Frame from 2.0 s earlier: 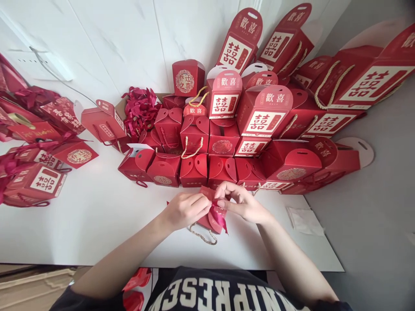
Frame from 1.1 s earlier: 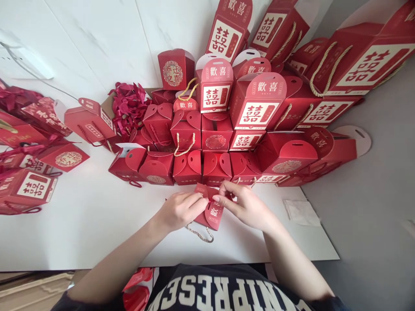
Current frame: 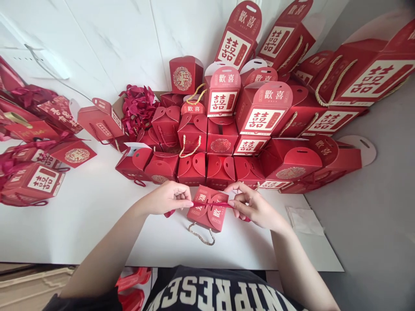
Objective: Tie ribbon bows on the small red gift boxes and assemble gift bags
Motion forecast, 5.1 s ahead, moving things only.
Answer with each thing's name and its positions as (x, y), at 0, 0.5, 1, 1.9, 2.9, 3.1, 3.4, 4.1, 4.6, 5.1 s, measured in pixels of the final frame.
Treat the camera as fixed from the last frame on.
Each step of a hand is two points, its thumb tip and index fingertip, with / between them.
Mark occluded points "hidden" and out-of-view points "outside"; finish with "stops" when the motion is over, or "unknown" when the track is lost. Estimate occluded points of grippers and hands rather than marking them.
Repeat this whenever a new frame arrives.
magenta satin ribbon: (209, 205) (211, 210) (207, 213) (212, 202) (207, 200) (208, 200) (209, 199) (207, 202) (214, 199) (219, 210)
left hand: (195, 204)/(187, 207) (196, 209)/(186, 213) (196, 209)/(188, 214) (209, 202)/(208, 207) (213, 203)/(210, 205) (213, 202)/(208, 199) (212, 199)/(203, 197) (212, 206)/(205, 199) (206, 199)/(213, 202) (208, 200)/(209, 205)
right hand: (229, 201)/(227, 195) (230, 194)/(233, 206) (225, 212)/(234, 218) (228, 205)/(232, 213) (215, 197)/(214, 193) (216, 195)/(215, 198) (217, 198)/(217, 196) (216, 205)/(212, 204) (215, 202)/(216, 198) (212, 203)/(212, 200)

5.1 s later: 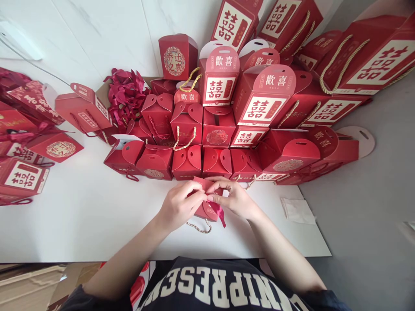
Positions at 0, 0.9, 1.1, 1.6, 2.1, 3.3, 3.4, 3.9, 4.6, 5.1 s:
magenta satin ribbon: (214, 205) (205, 199) (205, 200) (205, 199) (204, 197) (202, 198) (202, 198) (202, 197) (202, 196) (201, 193)
left hand: (203, 196)/(204, 201) (194, 197)/(191, 199) (191, 191)/(191, 197) (195, 192)/(189, 202) (195, 193)/(189, 201) (187, 200)/(194, 198) (188, 197)/(191, 197) (197, 188)/(187, 195) (194, 192)/(186, 202) (192, 183)/(181, 196)
right hand: (207, 198)/(208, 195) (209, 197)/(213, 200) (208, 198)/(214, 201) (209, 197)/(214, 201) (216, 198)/(220, 200) (215, 194)/(217, 195) (215, 194)/(218, 197) (214, 189)/(218, 200) (217, 189)/(222, 199) (216, 188)/(221, 199)

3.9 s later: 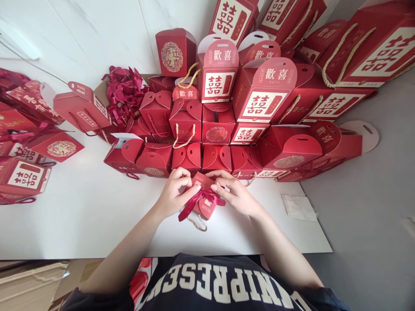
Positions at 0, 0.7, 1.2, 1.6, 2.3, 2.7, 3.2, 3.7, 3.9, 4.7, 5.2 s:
left hand: (197, 186)/(187, 193) (193, 190)/(186, 200) (191, 181)/(180, 193) (183, 193)/(186, 184) (188, 187)/(185, 191) (189, 182)/(176, 192) (193, 182)/(178, 193) (196, 184)/(179, 193) (197, 185)/(180, 193) (202, 205)/(182, 196) (201, 208)/(184, 193)
right hand: (213, 187)/(218, 198) (217, 187)/(222, 197) (216, 186)/(221, 196) (215, 187)/(217, 195) (213, 187)/(218, 196) (211, 184)/(217, 194) (220, 194)/(231, 206) (226, 203)/(236, 215) (227, 202)/(234, 216) (228, 189)/(223, 185) (213, 192)/(227, 197)

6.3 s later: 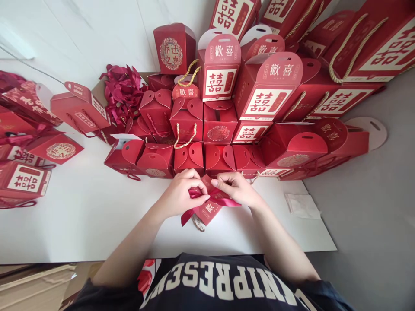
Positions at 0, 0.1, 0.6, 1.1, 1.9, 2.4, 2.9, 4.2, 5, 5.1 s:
small red gift box with gold rope handle: (207, 202) (208, 202) (205, 196) (206, 200) (183, 216) (62, 184) hidden (50, 170) stops
magenta satin ribbon: (209, 197) (209, 195) (208, 195) (207, 193) (183, 215) (42, 172) hidden (16, 165) stops
red gift box with round emblem and red cord: (293, 148) (293, 148) (293, 148) (293, 148) (293, 148) (293, 148) (293, 148) (286, 148) (244, 198) (233, 211)
left hand: (207, 196)/(204, 195) (203, 196)/(204, 191) (199, 192)/(187, 198) (206, 195)/(183, 192) (181, 238)/(181, 194) (70, 186)/(35, 183) unknown
right hand: (212, 182)/(227, 192) (217, 181)/(221, 185) (197, 236)/(193, 224) (216, 241)/(203, 242) (229, 213)/(224, 199) (238, 203)/(234, 195) (242, 201)/(239, 193) (293, 153)/(291, 130) unknown

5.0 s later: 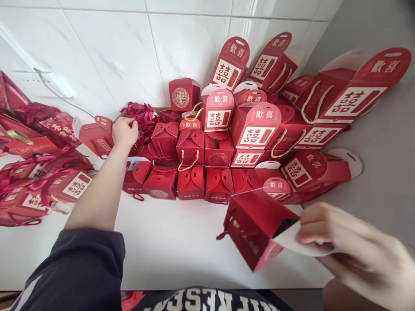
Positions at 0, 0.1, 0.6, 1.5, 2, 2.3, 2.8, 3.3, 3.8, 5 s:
red gift box with round emblem and red cord: (242, 220) (232, 232) (217, 234) (217, 234) (217, 234) (217, 234) (214, 217) (212, 216) (211, 214) (208, 215)
magenta satin ribbon: hidden (130, 116) (186, 161) (248, 203) (275, 257) (264, 246) (251, 234) (238, 225) (236, 233) (228, 233)
left hand: (137, 121)/(135, 119) (133, 111)/(130, 111) (181, 160)/(188, 144) (226, 230)/(226, 234) outside (208, 282)/(200, 261) (218, 215)/(211, 225) (214, 211)/(214, 223) (220, 223)/(221, 222) (210, 216)/(201, 210)

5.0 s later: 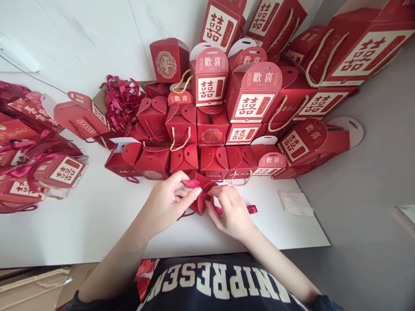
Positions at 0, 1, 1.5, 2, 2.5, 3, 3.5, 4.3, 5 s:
magenta satin ribbon: (219, 207) (232, 216) (224, 216) (216, 213) (223, 210) (225, 209) (225, 207) (221, 205) (207, 192)
left hand: (200, 192)/(191, 188) (199, 194)/(204, 190) (217, 212)/(213, 212) (208, 204)/(201, 214) (190, 185)/(197, 185) (196, 191)/(204, 192) (199, 193)/(207, 193) (197, 197)/(207, 192) (192, 186)/(197, 172)
right hand: (211, 203)/(208, 198) (224, 196)/(223, 192) (226, 205)/(227, 200) (213, 212)/(219, 219) (222, 201)/(225, 199) (224, 197)/(226, 196) (225, 191)/(225, 193) (216, 203)/(218, 201) (206, 184)/(200, 185)

